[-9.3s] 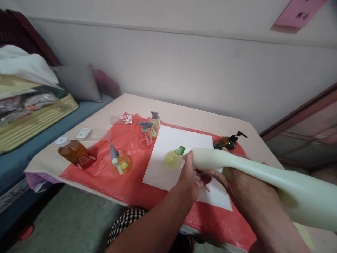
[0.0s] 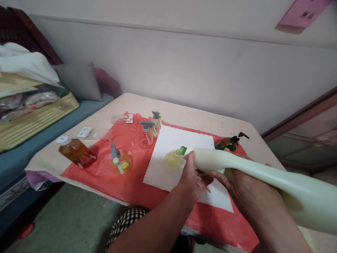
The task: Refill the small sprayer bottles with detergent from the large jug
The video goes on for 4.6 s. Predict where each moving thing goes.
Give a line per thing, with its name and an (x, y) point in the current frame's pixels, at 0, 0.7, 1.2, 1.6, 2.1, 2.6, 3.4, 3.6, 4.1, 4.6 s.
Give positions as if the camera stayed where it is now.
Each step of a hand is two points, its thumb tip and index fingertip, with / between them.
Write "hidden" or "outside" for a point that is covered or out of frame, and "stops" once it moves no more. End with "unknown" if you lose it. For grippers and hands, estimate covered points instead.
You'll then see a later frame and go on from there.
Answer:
large pale green detergent jug: (269, 183) (273, 183) (256, 168) (224, 139) (208, 136) (214, 137) stops
round yellow sprayer bottle: (173, 159) (173, 159) (173, 159) (173, 159) (177, 155) (176, 157) (189, 165) (190, 166) (200, 166) (200, 169)
gray and peach spray head: (205, 186) (205, 186) (205, 186) (205, 186) (205, 186) (206, 175) hidden hidden (263, 164) (240, 163)
left hand: (192, 152)/(205, 158) (193, 153)/(203, 158) (197, 147)/(200, 150) (173, 134)/(175, 136) (182, 160)/(175, 144) (179, 167)/(173, 148) (188, 175)/(185, 159) (189, 177)/(186, 161) (201, 179)/(196, 160) (198, 181)/(194, 162)
right hand: (213, 169)/(224, 149) (215, 173)/(224, 159) (230, 166)/(228, 158) (232, 146)/(228, 146) (218, 142)/(212, 142) (200, 175)/(201, 173) (247, 154)/(246, 155) (254, 155)/(252, 154) (215, 159)/(213, 155) (213, 162)/(210, 156)

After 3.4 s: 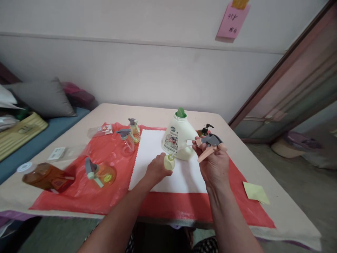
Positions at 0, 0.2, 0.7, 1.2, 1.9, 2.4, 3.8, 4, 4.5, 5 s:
round yellow sprayer bottle: (169, 162) (170, 163) (176, 161) (176, 164) (175, 165) (173, 164) (174, 167) (177, 166) (179, 167) (174, 163)
gray and peach spray head: (211, 143) (211, 144) (182, 149) (170, 152) (170, 151) (165, 151) (168, 147) (187, 139) (196, 140) (181, 143)
left hand: (170, 172)/(166, 158) (171, 173)/(167, 160) (178, 173)/(173, 156) (176, 175)/(172, 159) (179, 177)/(174, 159) (179, 176)/(173, 158) (180, 174)/(172, 152) (179, 164)/(168, 148) (171, 152)/(180, 156) (173, 154)/(169, 155)
right hand: (200, 142)/(203, 143) (203, 142)/(205, 141) (183, 152)/(181, 149) (182, 155)/(179, 150) (180, 151)/(181, 148) (175, 154)/(176, 150) (175, 149)/(174, 150) (189, 143)/(184, 147) (196, 143)/(192, 144) (194, 145)/(188, 145)

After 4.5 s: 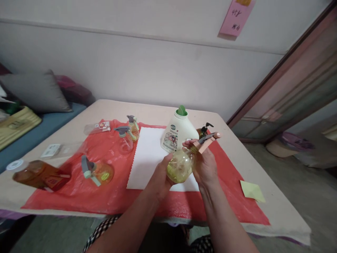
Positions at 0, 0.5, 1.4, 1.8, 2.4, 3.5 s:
round yellow sprayer bottle: (180, 167) (177, 162) (183, 160) (186, 159) (185, 161) (185, 158)
gray and peach spray head: (207, 139) (204, 142) (213, 139) (219, 139) (214, 139) (215, 134)
left hand: (172, 151)/(180, 155) (173, 153)/(170, 154) (176, 155)/(174, 148) (183, 158)/(185, 158) (180, 153)/(184, 157) (193, 161)/(182, 150)
right hand: (198, 142)/(193, 143) (195, 144)/(189, 144) (202, 142)/(196, 144) (207, 142)/(201, 145) (207, 142)/(200, 143) (216, 141)/(205, 141)

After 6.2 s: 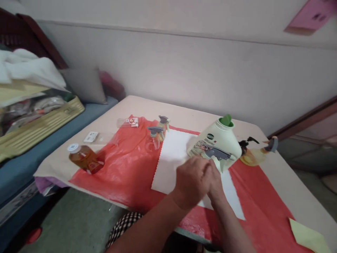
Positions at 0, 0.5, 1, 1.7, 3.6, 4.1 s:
large pale green detergent jug: (217, 141) (217, 141) (217, 141) (217, 141) hidden (304, 203)
round yellow sprayer bottle: hidden (215, 178) (210, 174) (207, 173) (198, 177) (198, 177)
gray and pale green spray head: (217, 155) (222, 153) (206, 150) (175, 142) (185, 154) (185, 154)
left hand: (210, 170)/(213, 167) (214, 160)/(210, 154) (210, 159)/(202, 154) (179, 147)/(171, 144) (250, 186)/(233, 169) (237, 171)/(226, 167)

